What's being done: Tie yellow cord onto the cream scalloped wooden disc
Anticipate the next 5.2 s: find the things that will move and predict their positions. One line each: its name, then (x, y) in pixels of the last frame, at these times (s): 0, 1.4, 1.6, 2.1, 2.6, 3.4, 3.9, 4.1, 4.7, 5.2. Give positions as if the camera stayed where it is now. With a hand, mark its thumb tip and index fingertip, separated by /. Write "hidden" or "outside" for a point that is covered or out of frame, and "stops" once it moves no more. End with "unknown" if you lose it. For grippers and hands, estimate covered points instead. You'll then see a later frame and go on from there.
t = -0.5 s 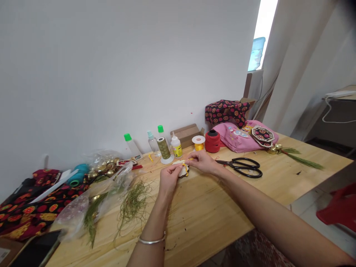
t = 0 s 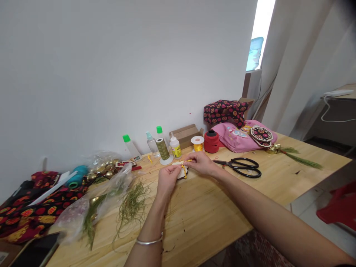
cream scalloped wooden disc: (180, 170) (179, 170) (178, 170) (179, 169) (177, 163) (179, 167) (175, 173) (175, 173) (179, 169) (179, 169)
length of yellow cord: (183, 166) (184, 169) (183, 168) (183, 167) (177, 167) (184, 172) (182, 184) (184, 183) (189, 174) (185, 176)
left hand: (183, 166)/(185, 165) (185, 169)/(185, 168) (185, 169)/(186, 168) (182, 166)/(183, 166) (173, 164)/(172, 168) (186, 171)/(185, 177) (184, 178)/(184, 183) (185, 181)/(185, 186) (188, 172)/(188, 180) (185, 175)/(187, 182)
right hand: (184, 163)/(183, 164) (183, 165)/(183, 167) (183, 164)/(183, 165) (183, 160)/(181, 162) (184, 155)/(180, 159) (196, 139)/(192, 144) (197, 180)/(192, 166) (191, 180)/(183, 166) (190, 167)/(183, 168) (184, 178)/(178, 174)

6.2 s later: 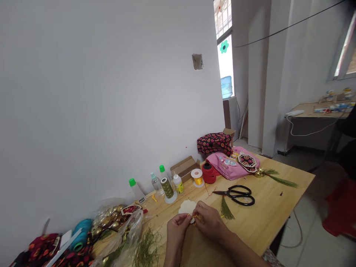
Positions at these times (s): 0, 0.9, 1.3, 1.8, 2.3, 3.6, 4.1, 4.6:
length of yellow cord: (194, 217) (197, 216) (202, 217) (198, 215) (197, 216) (199, 214) (197, 215) (197, 211)
left hand: (192, 216)/(191, 215) (197, 215)/(199, 215) (198, 216)/(200, 216) (198, 214)/(200, 217) (197, 214)/(200, 219) (198, 214)/(200, 211) (197, 215)/(199, 215) (196, 211)/(198, 210)
right hand: (198, 217)/(194, 217) (198, 209)/(199, 213) (217, 193)/(218, 201) (201, 217)/(199, 220) (199, 215)/(197, 216) (202, 205)/(200, 209) (194, 200)/(193, 205) (195, 199)/(194, 204)

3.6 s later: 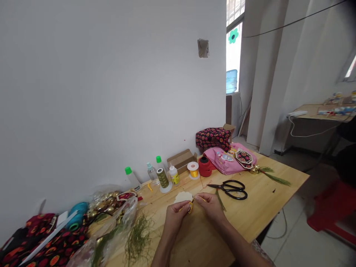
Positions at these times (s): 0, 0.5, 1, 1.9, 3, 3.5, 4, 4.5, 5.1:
length of yellow cord: (191, 204) (190, 205) (190, 202) (188, 205) (190, 206) (188, 205) (187, 203) (189, 207) (182, 205)
left hand: (190, 205)/(192, 202) (190, 205)/(192, 205) (189, 201)/(191, 200) (188, 204)/(190, 203) (190, 204)/(192, 204) (187, 202)/(189, 202) (187, 203)/(189, 200) (188, 204)/(191, 206) (180, 201)/(182, 207)
right hand: (195, 196)/(193, 200) (187, 192)/(186, 196) (189, 191)/(188, 195) (189, 193)/(185, 196) (189, 193)/(186, 195) (190, 193)/(186, 195) (192, 191)/(189, 194) (192, 193)/(190, 195) (187, 199)/(187, 206)

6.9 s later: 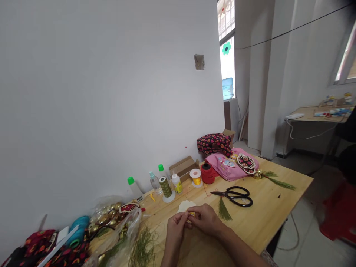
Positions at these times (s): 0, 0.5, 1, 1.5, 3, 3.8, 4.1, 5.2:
length of yellow cord: (191, 214) (192, 216) (192, 213) (188, 215) (195, 211) (196, 212) (198, 215) (198, 217)
left hand: (190, 211)/(194, 215) (190, 215)/(194, 216) (190, 214)/(193, 214) (189, 213)/(189, 210) (190, 213)/(190, 212) (192, 214)/(193, 216) stops
right hand: (191, 216)/(188, 217) (190, 217)/(190, 216) (192, 216)/(191, 213) (191, 215)/(190, 215) (199, 198)/(202, 201) (197, 205)/(195, 207) (195, 215)/(189, 214) (194, 213)/(191, 215)

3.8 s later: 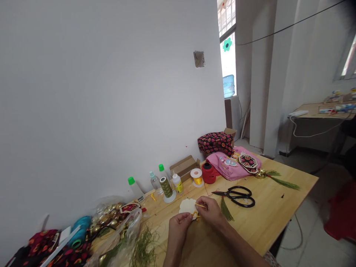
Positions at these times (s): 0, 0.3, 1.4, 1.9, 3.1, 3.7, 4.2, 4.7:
right hand: (198, 205)/(196, 207) (196, 216)/(190, 214) (194, 214)/(192, 216) (194, 212)/(195, 216) (192, 217)/(192, 222) (194, 207)/(192, 211) (194, 207)/(194, 211) (191, 211)/(190, 214)

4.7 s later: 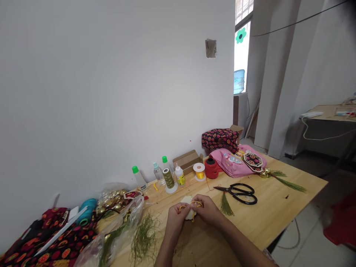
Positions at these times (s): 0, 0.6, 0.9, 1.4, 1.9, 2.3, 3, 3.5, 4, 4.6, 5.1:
left hand: (192, 205)/(192, 208) (192, 206)/(193, 206) (191, 206)/(193, 206) (192, 204)/(193, 206) (189, 204)/(190, 204) (191, 205)/(191, 204) (192, 204)/(193, 207) (188, 202)/(189, 205) (187, 204)/(187, 201) (192, 206)/(189, 197) (191, 205)/(188, 196)
right hand: (192, 203)/(191, 205) (194, 201)/(191, 204) (193, 202)/(190, 204) (195, 199)/(192, 201) (196, 197)/(195, 204) (191, 206)/(187, 203) (193, 207)/(190, 202) (191, 207)/(191, 208) (192, 206)/(192, 209) (192, 205)/(194, 209) (194, 204)/(192, 205)

